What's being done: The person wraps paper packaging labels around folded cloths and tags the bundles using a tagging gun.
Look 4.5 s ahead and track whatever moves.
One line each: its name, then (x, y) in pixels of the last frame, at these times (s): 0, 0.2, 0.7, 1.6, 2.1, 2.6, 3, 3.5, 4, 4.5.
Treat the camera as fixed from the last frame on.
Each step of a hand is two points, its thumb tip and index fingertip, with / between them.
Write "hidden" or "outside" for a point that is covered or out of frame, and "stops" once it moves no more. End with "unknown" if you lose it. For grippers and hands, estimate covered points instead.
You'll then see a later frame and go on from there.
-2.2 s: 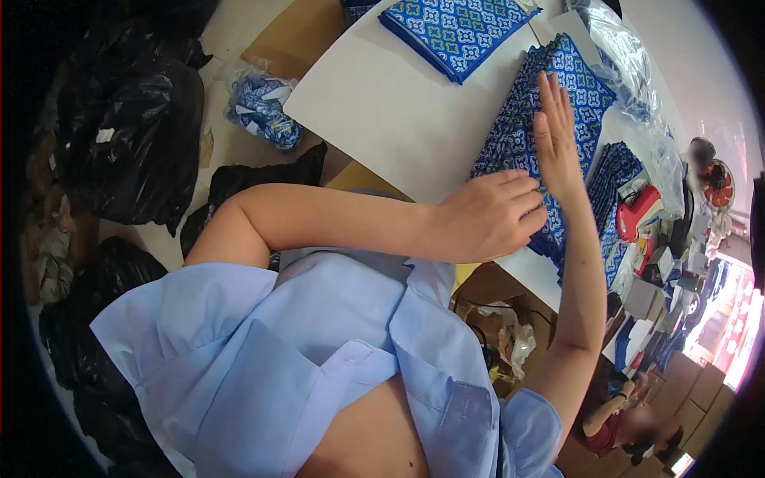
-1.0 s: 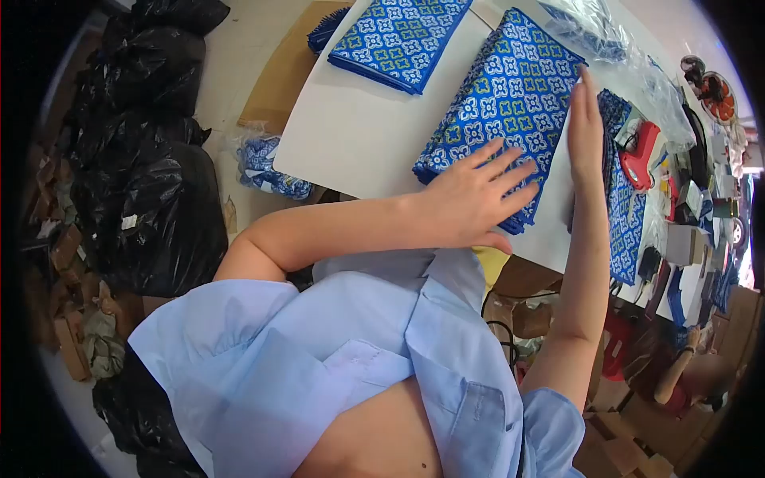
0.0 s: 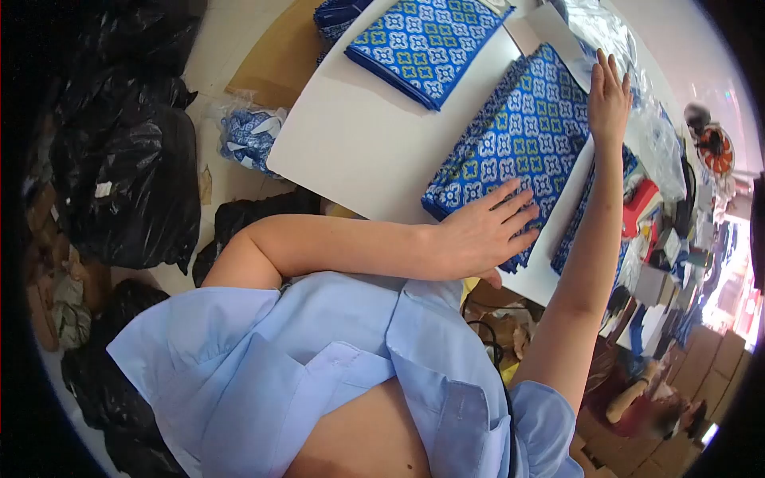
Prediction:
blue patterned folded cloth: (524, 149) (524, 149) (524, 149) (524, 149) (518, 147) (524, 142) (534, 134) (529, 143) (514, 156) (514, 156)
left hand: (498, 282)/(533, 231) (499, 285)/(541, 245) (483, 278)/(518, 255) (421, 192)/(422, 189) (427, 194)/(424, 185) (431, 201)/(425, 197) (448, 204)/(442, 198) (432, 189)/(435, 176) (447, 235)/(452, 226) (479, 244)/(482, 230)
right hand: (589, 69)/(596, 50) (563, 103)/(576, 82) unknown

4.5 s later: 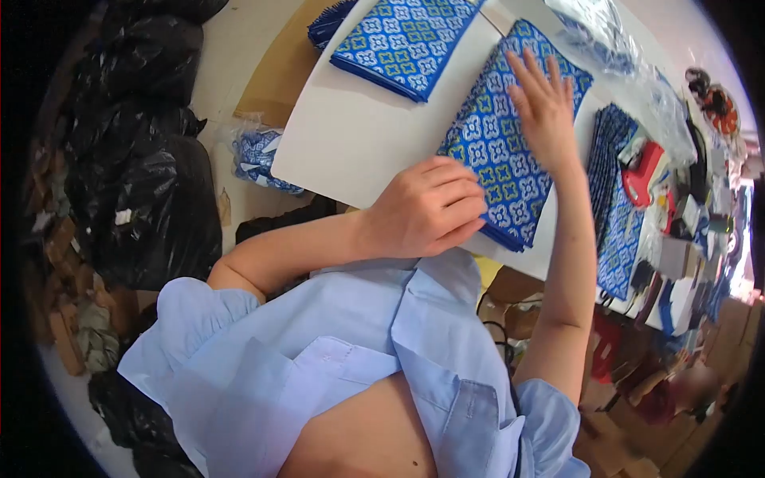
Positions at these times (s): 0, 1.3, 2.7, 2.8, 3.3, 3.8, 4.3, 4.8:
blue patterned folded cloth: (512, 137) (512, 137) (512, 137) (512, 137) (510, 133) (512, 134) (524, 126) (517, 127)
gray paper packaging label: (518, 5) (518, 5) (532, 23) (532, 22) (537, 23) (542, 5) (595, 38) (581, 60)
left hand: (474, 223)/(475, 208) (503, 244)/(539, 221) (531, 9)/(545, 2) (534, 5)/(545, 2) (550, 7)/(555, 10) outside (594, 22)/(589, 18) (586, 50)/(567, 50)
right hand: (515, 90)/(513, 57) (511, 33)/(505, 15) (575, 84)/(596, 83) (575, 82)/(592, 77) (587, 78)/(590, 72) (584, 76)/(590, 69) (605, 77)/(623, 69) (606, 76)/(622, 68)

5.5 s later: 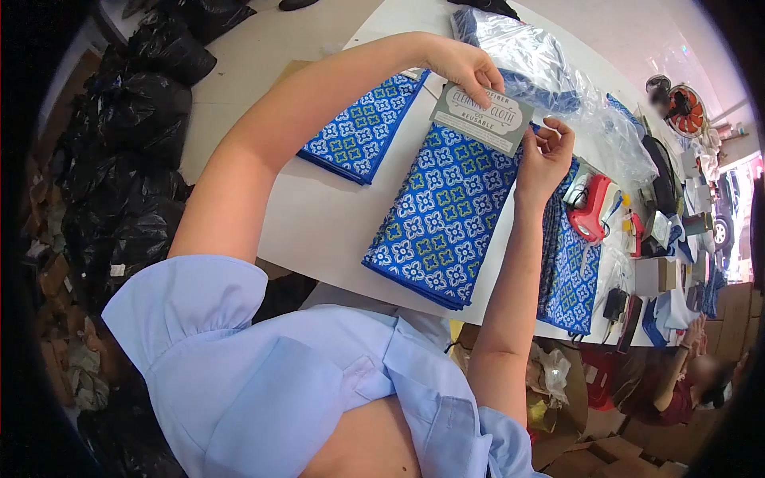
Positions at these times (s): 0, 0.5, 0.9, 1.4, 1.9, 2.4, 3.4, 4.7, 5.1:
blue patterned folded cloth: (452, 203) (454, 205) (454, 206) (452, 196) (449, 200) (454, 203) (541, 220) (468, 261) (413, 305)
gray paper packaging label: (483, 117) (488, 124) (489, 119) (508, 107) (501, 108) (484, 110) (477, 134) hidden hidden
left hand: (486, 110)/(496, 104) (489, 117)/(500, 114) (492, 116)/(499, 108) (489, 67)/(486, 86) (484, 81)/(480, 81) (503, 121)/(507, 104) (506, 122)/(513, 105) (535, 104)/(545, 105) (595, 167)/(574, 132)
right hand: (526, 125)/(544, 121) (536, 128)/(547, 123) (537, 127)/(553, 122) (526, 127)/(524, 120) (518, 128)/(524, 121) (521, 128)/(519, 118) (606, 238)/(600, 237) (644, 191)/(651, 160) (582, 160)/(596, 116)

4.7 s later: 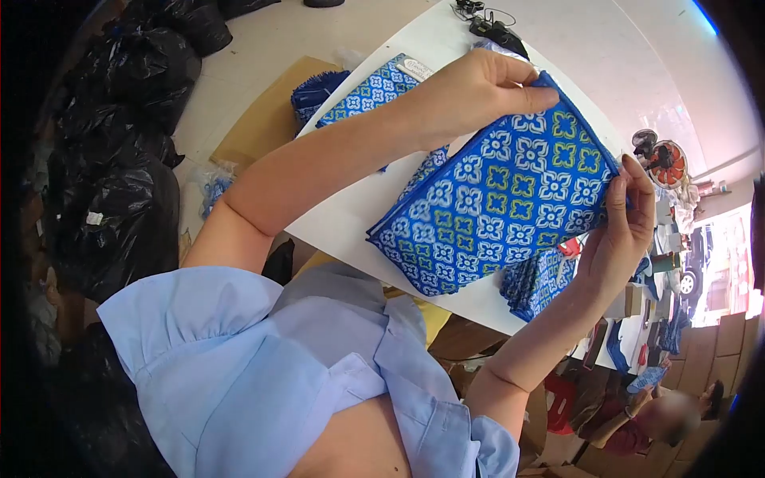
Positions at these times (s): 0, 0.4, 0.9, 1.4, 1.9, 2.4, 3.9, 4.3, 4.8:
blue patterned folded cloth: (508, 197) (484, 217) (499, 199) (482, 184) (454, 211) (455, 215) (458, 217) (457, 217) (467, 213)
gray paper packaging label: hidden hidden (455, 100) (455, 100) hidden hidden (488, 135) (485, 148) (496, 143)
left hand: (559, 104)/(560, 111) (591, 141)/(577, 130) (424, 142)/(427, 136) (421, 107)/(420, 101) (509, 134)/(508, 124) (514, 152)/(504, 144) (496, 137)/(485, 131) (490, 149)/(491, 137) (502, 141)/(512, 135)
right hand: (620, 176)/(625, 159) (583, 139)/(591, 122) (629, 215)/(620, 208) (601, 242)/(594, 236) (496, 313)/(512, 286) (515, 167)/(510, 162) (507, 157)/(523, 157) (514, 157)/(527, 153) (536, 152)/(548, 150)

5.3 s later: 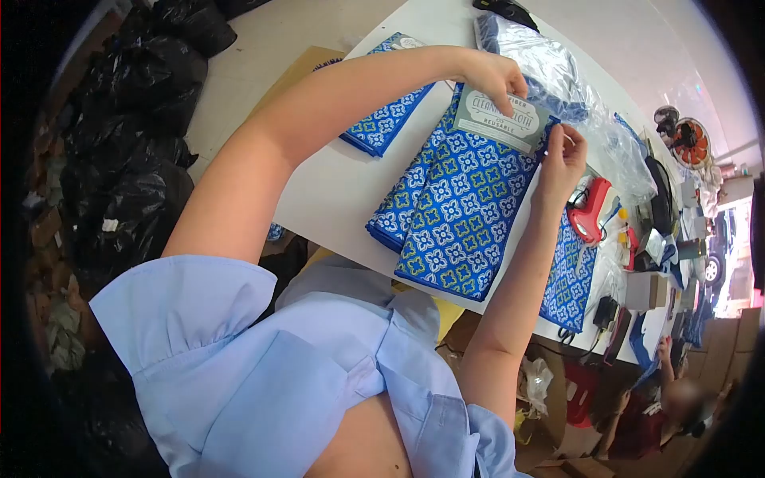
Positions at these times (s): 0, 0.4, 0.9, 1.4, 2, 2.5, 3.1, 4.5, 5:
blue patterned folded cloth: (472, 201) (477, 198) (472, 191) (473, 191) (596, 280) (577, 237) (570, 260) (575, 274) (575, 274)
gray paper packaging label: (502, 118) (516, 111) (508, 106) (528, 121) (663, 204) (610, 195) (594, 192) (599, 197) (599, 197)
red tagging gun: (589, 212) (589, 212) (589, 212) (589, 212) (617, 233) (633, 247) (617, 188) (596, 189) (596, 190)
left hand: (508, 117)/(515, 112) (523, 65)/(514, 80) (487, 60)/(492, 74) (500, 119)/(503, 110) (634, 191)/(636, 191) (589, 191)/(575, 183) (581, 190)/(569, 183) (552, 279)/(555, 274) (543, 293)/(556, 283)
right hand: (551, 127)/(563, 126) (536, 132)/(535, 126) (529, 130)/(532, 123) (546, 147)/(547, 139) (603, 255)/(613, 246) (605, 268)/(629, 241) (595, 199)/(638, 190) (574, 197)/(618, 184) (575, 198)/(620, 186)

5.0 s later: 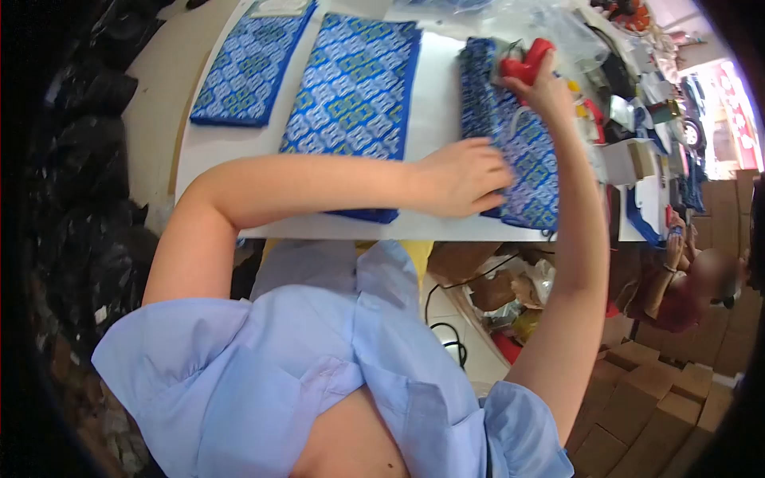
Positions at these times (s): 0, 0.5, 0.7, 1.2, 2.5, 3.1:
red tagging gun: (526, 65) (523, 69) (522, 72) (514, 92) (520, 101) (520, 101)
left hand: (495, 197)/(507, 180) (497, 149)/(506, 142) (492, 59)/(509, 52) (478, 57)/(497, 49) (442, 171)/(468, 163) (414, 212)/(429, 197)
right hand: (502, 80)/(553, 52) (502, 93)/(550, 53) (505, 103)/(548, 49) (508, 130)/(535, 68) (617, 238)/(623, 242) (621, 256)/(617, 253)

